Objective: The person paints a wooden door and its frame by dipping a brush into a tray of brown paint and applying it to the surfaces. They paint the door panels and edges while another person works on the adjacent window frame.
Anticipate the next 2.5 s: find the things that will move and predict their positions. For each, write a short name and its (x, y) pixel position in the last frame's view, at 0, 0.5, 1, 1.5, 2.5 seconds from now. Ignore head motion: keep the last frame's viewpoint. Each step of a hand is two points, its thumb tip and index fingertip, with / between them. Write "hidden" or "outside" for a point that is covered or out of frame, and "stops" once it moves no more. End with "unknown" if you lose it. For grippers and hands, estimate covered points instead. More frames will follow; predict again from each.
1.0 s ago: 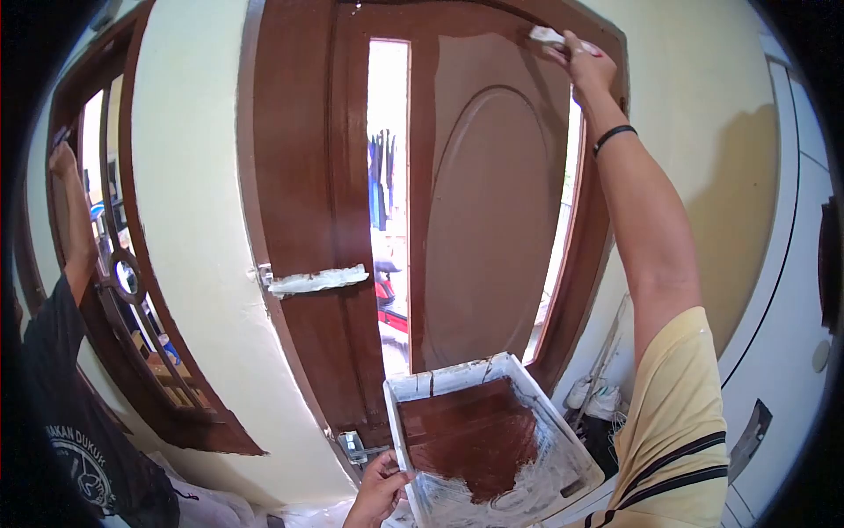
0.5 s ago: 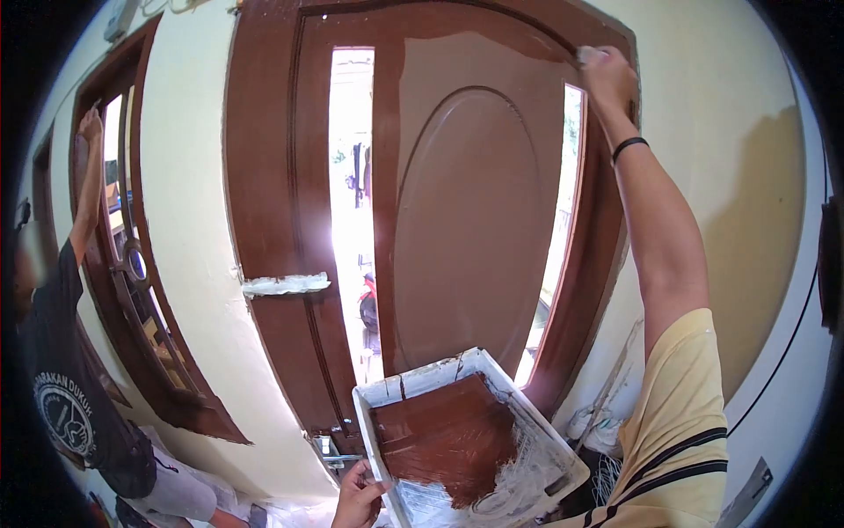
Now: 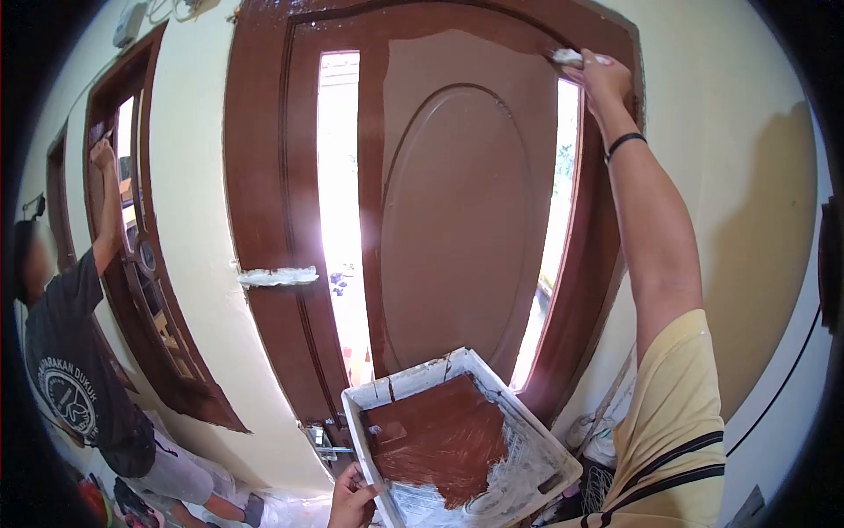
small paintbrush with red and white handle: (575, 58) (554, 38) (600, 86) (601, 92) (474, 397)
right hand: (585, 52)/(587, 57) (560, 29)/(559, 34) (600, 78)/(606, 81) (602, 82)/(606, 93) (476, 405)/(478, 398)

